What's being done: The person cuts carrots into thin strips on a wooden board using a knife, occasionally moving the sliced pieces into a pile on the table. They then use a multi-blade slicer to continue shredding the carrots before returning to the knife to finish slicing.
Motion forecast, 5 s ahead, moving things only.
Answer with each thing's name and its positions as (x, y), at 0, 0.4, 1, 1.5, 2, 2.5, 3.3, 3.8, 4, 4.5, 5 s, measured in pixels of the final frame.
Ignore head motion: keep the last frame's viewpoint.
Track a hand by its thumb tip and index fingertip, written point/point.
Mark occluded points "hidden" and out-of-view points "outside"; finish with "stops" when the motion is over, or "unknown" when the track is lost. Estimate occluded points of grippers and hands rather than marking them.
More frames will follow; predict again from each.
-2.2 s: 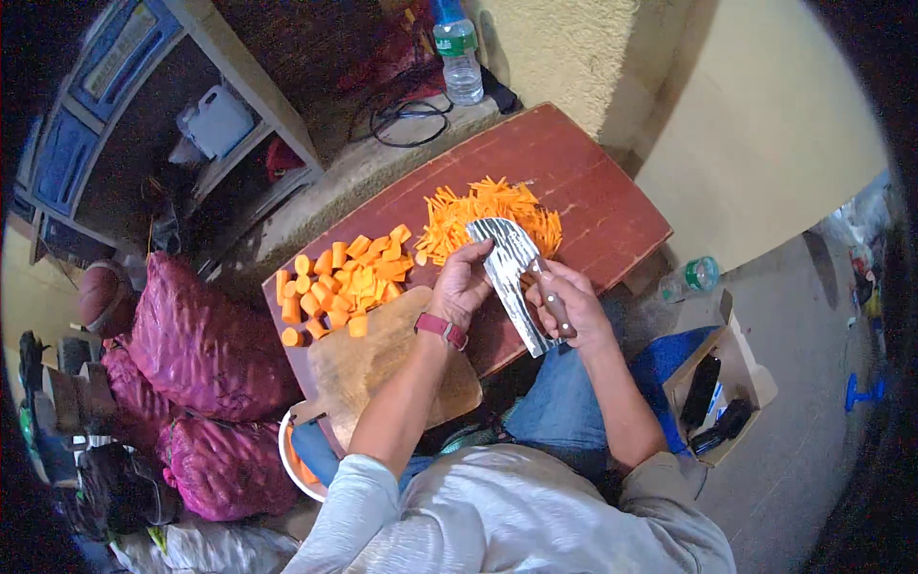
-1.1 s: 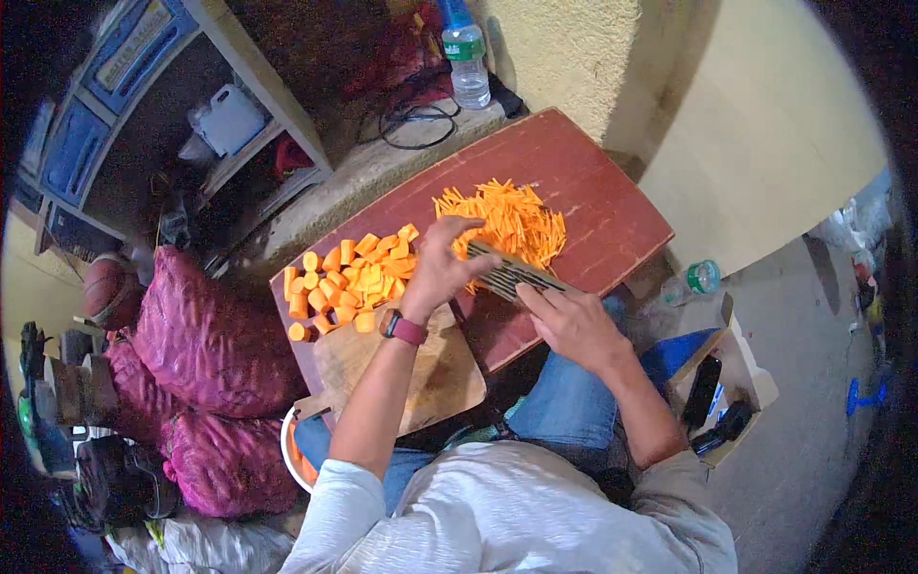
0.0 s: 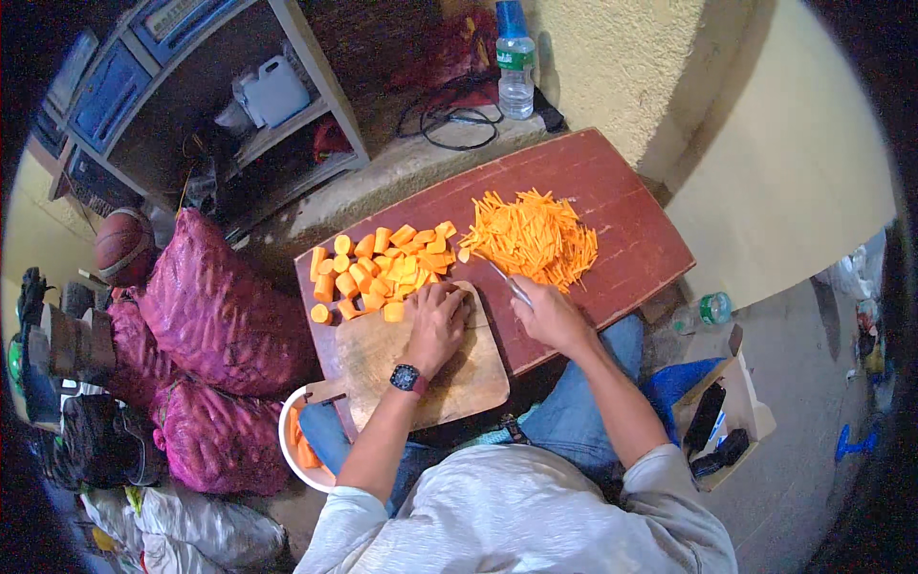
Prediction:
cleaver knife with wooden handle: (509, 283) (518, 263) (550, 237) (501, 259) (539, 236) (556, 256) (559, 305) (481, 359) (487, 356) (486, 352) (470, 344)
pile of thin carrot strips: (534, 238) (538, 229) (562, 211) (557, 223) (561, 215) (562, 216) (559, 224) stops
small stack of carrot slices: hidden hidden hidden hidden hidden hidden hidden hidden hidden (416, 314) (430, 350)
left hand: (464, 311)/(464, 293) (469, 307)/(467, 293) (470, 307)/(467, 292) (471, 307)/(467, 293) (471, 307)/(468, 295) (471, 306)/(467, 293) (480, 263)/(483, 243) (409, 283)/(408, 268) (403, 273)/(404, 266) (411, 331)/(412, 321) (429, 368)/(418, 349)
right hand: (515, 300)/(515, 288) (526, 279)/(524, 263) (560, 250)/(557, 237) (508, 263)/(507, 260) (548, 248)/(544, 237) (569, 277)/(564, 256) (558, 330)/(557, 296) (494, 382)/(486, 356) (496, 380)/(490, 354) (502, 376)/(494, 351) (488, 367)/(477, 342)

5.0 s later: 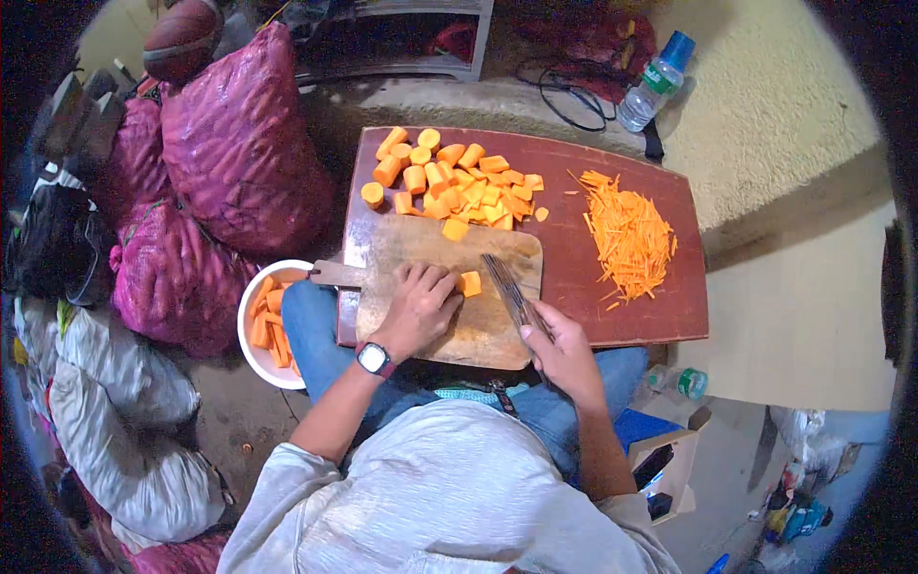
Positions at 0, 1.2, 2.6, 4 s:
cleaver knife with wooden handle: (515, 298) (478, 313) (471, 313) (463, 313)
left hand: (456, 301)/(457, 278) (455, 321)/(463, 300) (452, 324)/(456, 299) (447, 320)/(446, 305)
right hand: (523, 328)/(520, 300) (494, 344)/(491, 322) (486, 347)/(483, 322) (476, 347)/(475, 322)

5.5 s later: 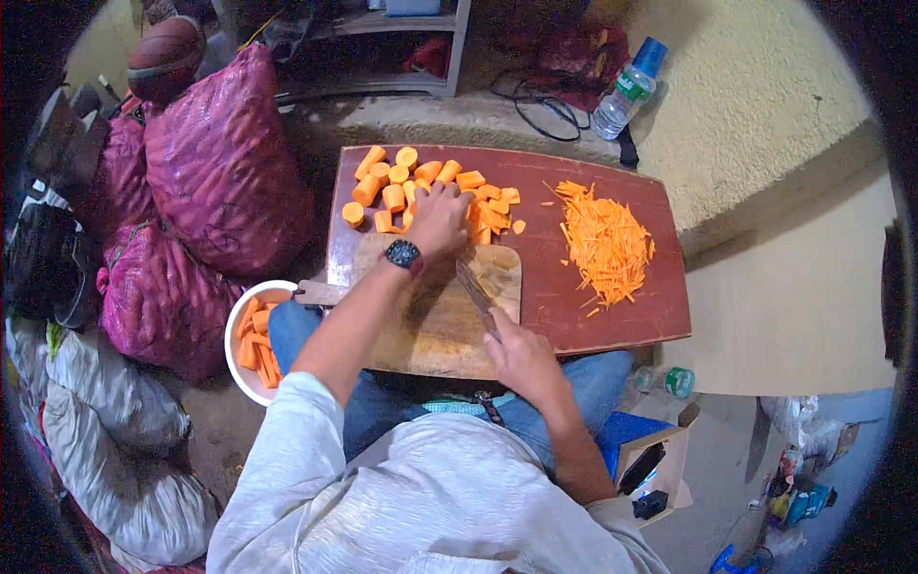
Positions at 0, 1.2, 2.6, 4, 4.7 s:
cleaver knife with wooden handle: (478, 300) (492, 328) (483, 353) (463, 335) (469, 339)
left hand: (463, 224)/(468, 199) (447, 357)/(462, 335) (451, 352)/(463, 332) (449, 350)/(459, 328) (450, 349)/(457, 327)
right hand: (488, 339)/(494, 311) (502, 359)/(499, 341) (491, 390)/(493, 367) (478, 370)/(478, 346) (479, 373)/(480, 352)

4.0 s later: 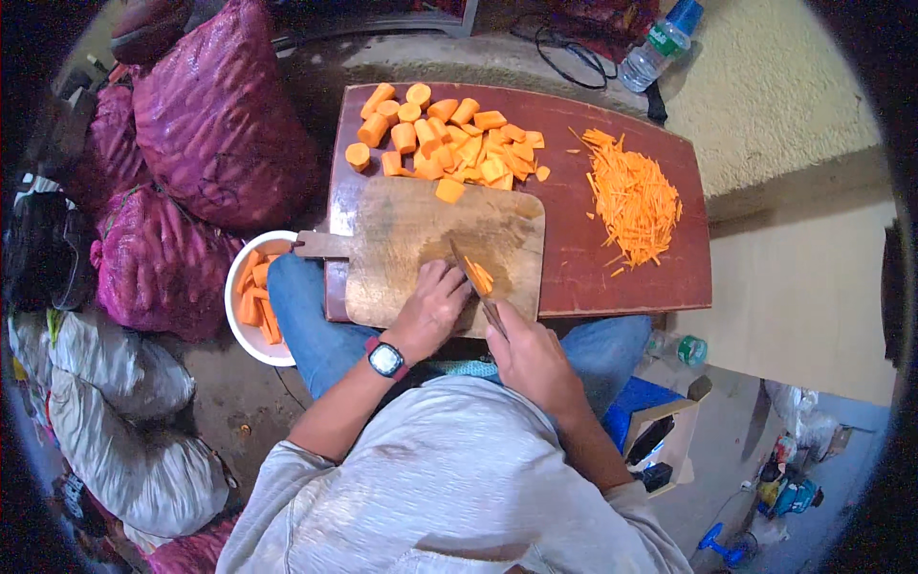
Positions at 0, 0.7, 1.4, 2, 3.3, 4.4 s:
cleaver knife with wooden handle: (479, 291) (485, 296) (483, 295) (478, 292) (514, 286) (506, 311)
small stack of carrot slices: hidden hidden hidden hidden (454, 192) (473, 267)
left hand: (462, 307)/(473, 283) (464, 306)/(472, 281) (467, 305)/(473, 282) (465, 308)/(468, 288) (459, 207)/(451, 188) (462, 296)/(471, 269)
right hand: (494, 331)/(494, 304) (495, 335)/(496, 311) (495, 333)/(494, 314) (494, 326)/(492, 312) (525, 320)/(526, 303) (517, 351)/(517, 317)

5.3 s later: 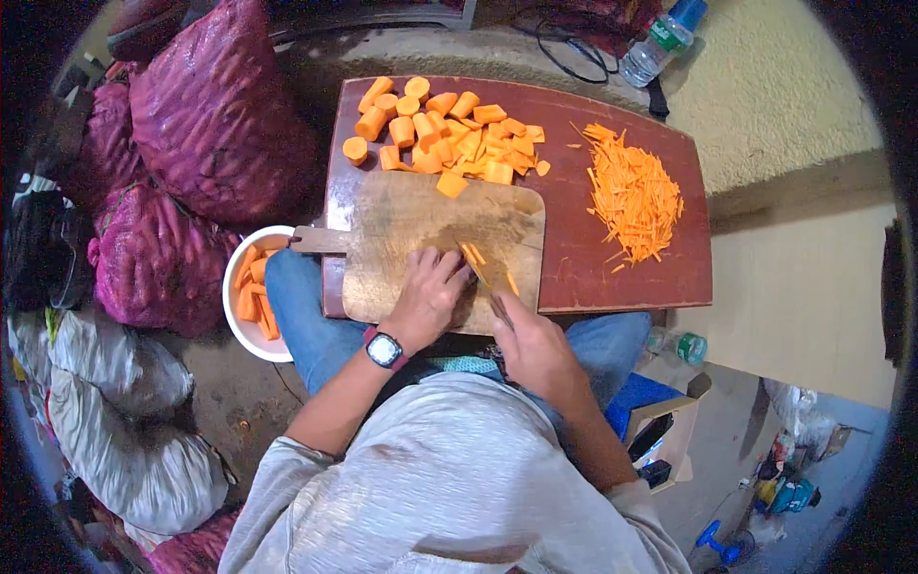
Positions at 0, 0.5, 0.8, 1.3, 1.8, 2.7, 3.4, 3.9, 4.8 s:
cleaver knife with wooden handle: (489, 293) (485, 294) (482, 290) (476, 284) (471, 282) (470, 278) (477, 292) (468, 278) (472, 263)
right hand: (497, 320)/(498, 297) (498, 334)/(498, 306) (492, 327)/(492, 299) (489, 322)/(489, 296) (486, 318)/(484, 289) (485, 314)/(485, 286) (489, 324)/(486, 298) (485, 315)/(484, 289) (489, 302)/(487, 280)

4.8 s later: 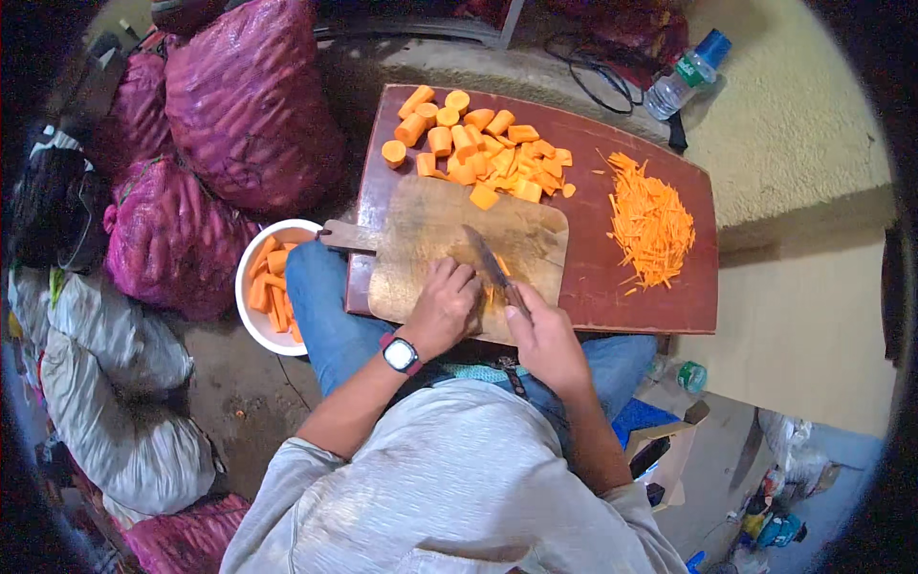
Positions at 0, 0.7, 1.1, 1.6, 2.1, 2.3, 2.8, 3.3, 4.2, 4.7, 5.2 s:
cleaver knife with wooden handle: (496, 273) (500, 266) (508, 299) (612, 255) (552, 287) (592, 293) (606, 283) (527, 311) (548, 305) (536, 303) (519, 315)
small stack of carrot slices: (493, 284) (492, 284) (493, 278) (526, 273) (556, 269) hidden hidden hidden hidden hidden hidden
left hand: (471, 308)/(478, 282) (474, 296)/(477, 277) (470, 275)/(468, 267) (454, 271)/(452, 261) (530, 267)/(526, 237) (589, 262)/(588, 224) (595, 224)/(614, 213) (548, 177)/(548, 148) (487, 222)/(508, 204) (490, 294)/(496, 265) (483, 310)/(489, 285)
right hand: (510, 312)/(508, 290) (514, 308)/(514, 282) (513, 322)/(517, 296) (608, 281)/(610, 261) (552, 332)/(558, 302) (582, 327)/(589, 300) (594, 321)/(605, 293) (528, 351)/(537, 325) (544, 344)/(551, 316) (537, 328)/(536, 304) (525, 349)/(525, 319)

